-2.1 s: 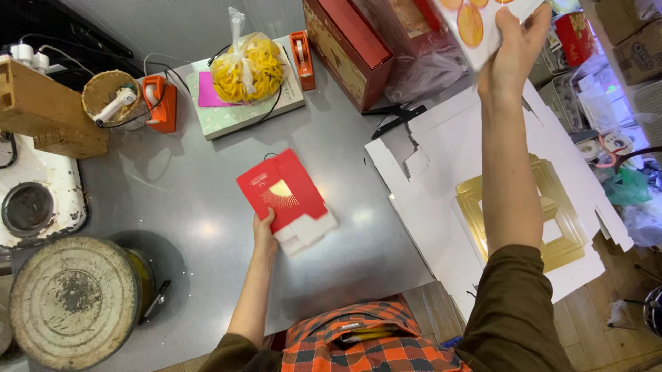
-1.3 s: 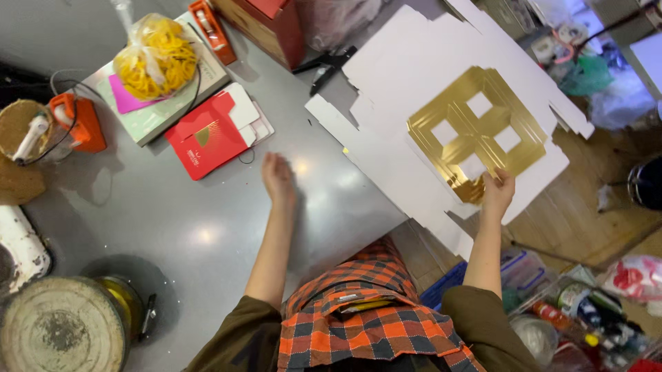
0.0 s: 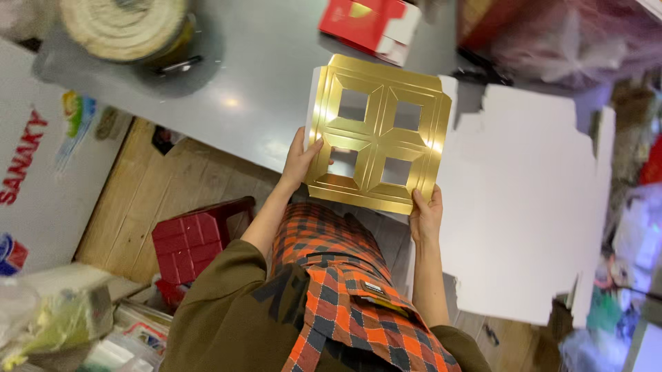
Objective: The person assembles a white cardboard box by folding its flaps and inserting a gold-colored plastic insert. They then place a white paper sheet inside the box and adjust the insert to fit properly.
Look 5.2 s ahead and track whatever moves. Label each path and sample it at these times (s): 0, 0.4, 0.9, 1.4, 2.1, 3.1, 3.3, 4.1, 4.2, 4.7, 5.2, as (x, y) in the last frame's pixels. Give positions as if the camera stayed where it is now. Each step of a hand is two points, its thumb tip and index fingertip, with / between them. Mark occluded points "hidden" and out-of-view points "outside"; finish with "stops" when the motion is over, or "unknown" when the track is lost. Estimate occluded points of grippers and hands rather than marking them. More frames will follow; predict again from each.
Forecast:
gold four-window insert: (376, 135) (296, 80) (281, 89) (366, 131) (418, 160) (360, 128) (360, 129) (361, 128) (363, 130) (400, 167) (401, 246)
white and gold cardboard box blank: (522, 202) (522, 202) (522, 202) (522, 202) (522, 202) (522, 202) (522, 202) (370, 87) (367, 80) (240, 137) outside
left hand: (321, 141)/(320, 131) (245, 104)/(246, 98) (238, 104)/(240, 94) (289, 141)/(288, 129) (281, 124)/(274, 125) (297, 119)/(290, 124) (301, 117)/(292, 122) (303, 106)/(304, 107) (296, 109)/(292, 103) (122, 121)/(143, 107) outside
right hand: (417, 192)/(424, 183) (369, 164)/(384, 143) (374, 172)/(364, 164) (400, 180)/(397, 173) (429, 214)/(434, 207) (380, 174)/(381, 170) (381, 175)/(382, 171) (384, 174)/(386, 171) (398, 174)/(401, 172) (418, 197)/(433, 202) (266, 137)/(281, 128)

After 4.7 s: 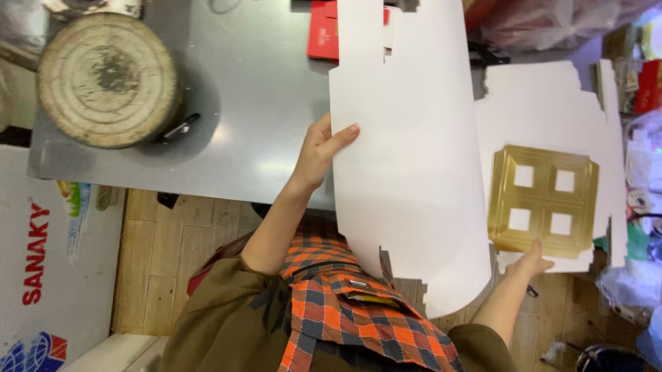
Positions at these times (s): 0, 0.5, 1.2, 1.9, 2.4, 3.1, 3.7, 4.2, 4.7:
gold four-window insert: (542, 200) (575, 288) (575, 288) (575, 288) hidden hidden hidden hidden hidden
white and gold cardboard box blank: (412, 150) (237, 93) (190, 113) (24, 82) (1, 88) outside (0, 59) outside outside
left hand: (353, 127)/(361, 114) (139, 92)/(146, 72) (81, 118)/(92, 110) outside outside (24, 137)/outside (35, 143)/(29, 108) (37, 136)/(22, 119) (44, 138)/(31, 120)
right hand: (543, 229)/(551, 236) (414, 149)/(420, 139) (315, 140)/(331, 114) (165, 126)/(184, 99) (125, 162)/(83, 134) (80, 145)/(66, 82) (79, 146)/(61, 115) (62, 150)/(50, 118) (64, 147)/(51, 123)

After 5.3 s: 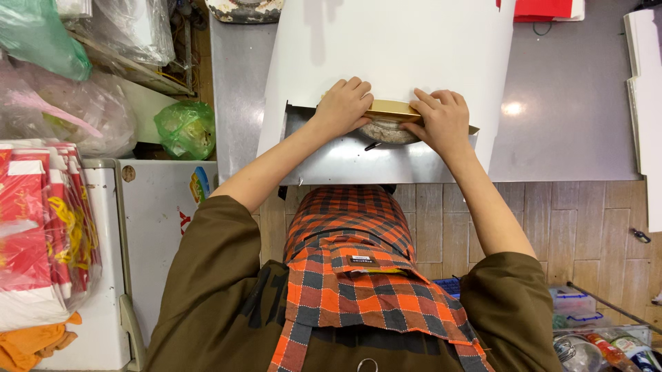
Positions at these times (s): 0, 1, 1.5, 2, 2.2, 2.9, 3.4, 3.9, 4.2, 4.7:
left hand: (366, 124)/(363, 105) (366, 123)/(367, 107) (367, 151)/(369, 117) (362, 150)/(359, 129) (362, 153)/(359, 135) (351, 141)/(359, 124) (367, 126)/(365, 104) (366, 125)/(365, 111) (369, 128)/(370, 105) (267, 85)/(295, 59)
right hand: (403, 126)/(415, 104) (411, 137)/(411, 112) (393, 154)/(409, 133) (399, 156)/(407, 127) (402, 154)/(408, 130) (399, 150)/(404, 130) (413, 130)/(416, 107) (413, 123)/(420, 113) (410, 128)/(417, 111) (430, 119)/(436, 110)

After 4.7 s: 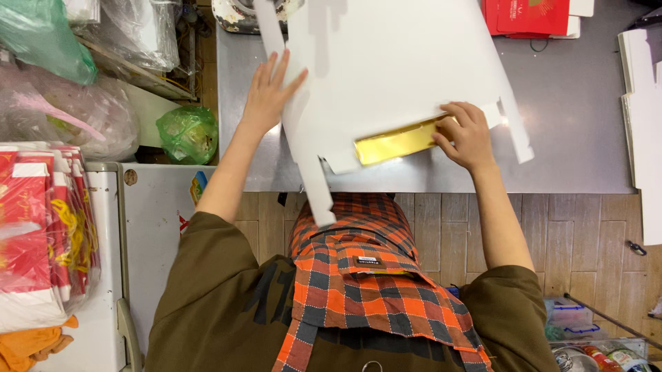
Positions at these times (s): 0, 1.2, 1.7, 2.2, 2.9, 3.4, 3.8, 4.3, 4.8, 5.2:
white and gold cardboard box blank: (388, 57) (367, 61) (369, 63) (384, 62) (382, 67) (385, 70) (383, 64) (383, 66) (381, 66) (387, 70)
left hand: (276, 96)/(304, 72) (373, 146)/(364, 144) (372, 168)/(375, 138) (369, 138)/(370, 136) (359, 163)/(361, 144) (359, 146)/(368, 131) (366, 128)/(362, 118) (360, 150)/(361, 111) (351, 158)/(352, 138) (351, 134)/(356, 125)
right hand: (435, 134)/(441, 126) (420, 154)/(422, 148) (406, 162)/(414, 129) (419, 145)/(424, 143) (400, 166)/(410, 146) (402, 160)/(412, 136) (409, 131)/(416, 123) (403, 155)/(416, 123) (419, 159)/(425, 138) (472, 133)/(469, 116)

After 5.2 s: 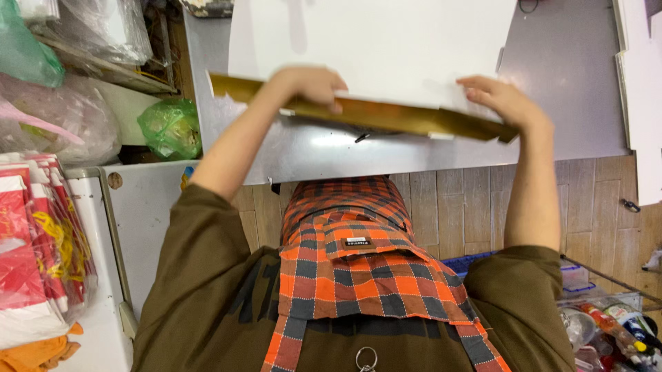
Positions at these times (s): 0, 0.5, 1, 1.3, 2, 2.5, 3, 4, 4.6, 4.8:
white and gold cardboard box blank: (367, 39) (375, 23) (378, 10) (379, 10) (398, 26) (394, 49) (394, 54) (381, 24) (386, 29) (386, 34)
left hand: (336, 112)/(341, 103) (346, 67)/(349, 44) (382, 86)/(377, 43) (379, 97)/(382, 53) (339, 90)/(339, 78) (276, 75)/(306, 46) (307, 109)/(321, 99) (352, 125)/(356, 51) (348, 121)/(356, 71) (351, 124)/(353, 89)
right hand: (461, 99)/(458, 82) (430, 85)/(447, 41) (377, 93)/(403, 53) (381, 97)/(405, 53) (416, 108)/(410, 110) (415, 134)/(407, 119) (442, 155)/(430, 108) (382, 122)/(393, 63) (379, 126)/(395, 77) (382, 124)/(396, 95)

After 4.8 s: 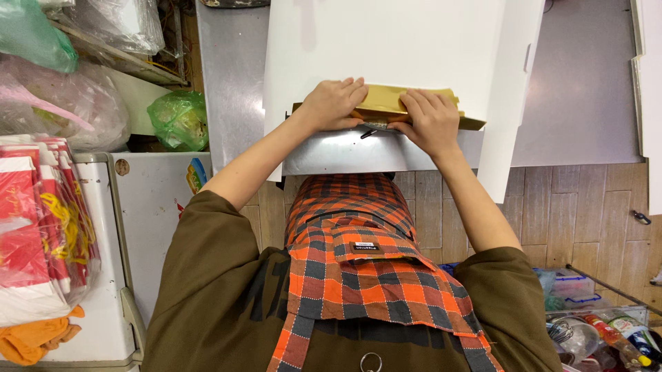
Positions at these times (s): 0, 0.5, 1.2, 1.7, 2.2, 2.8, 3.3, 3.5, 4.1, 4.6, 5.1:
white and gold cardboard box blank: (398, 33) (397, 37) (397, 38) (406, 42) (409, 42) (413, 43) (416, 47) (427, 50) (416, 40) (419, 49) (416, 47)
left hand: (358, 123)/(362, 87) (361, 120)/(366, 95) (384, 130)/(380, 106) (393, 137)/(393, 83) (394, 140)/(393, 99) (382, 141)/(393, 82) (403, 137)/(433, 100) (402, 126)/(420, 105) (375, 97)/(368, 43) (388, 115)/(393, 114) (393, 126)/(402, 89)
right hand: (389, 125)/(405, 96) (406, 130)/(416, 94) (406, 136)/(416, 100) (411, 146)/(425, 88) (412, 133)/(421, 99) (435, 126)/(473, 87) (438, 122)/(430, 99) (431, 127)/(423, 98) (403, 145)/(421, 105) (398, 132)/(405, 110) (400, 126)/(403, 117)

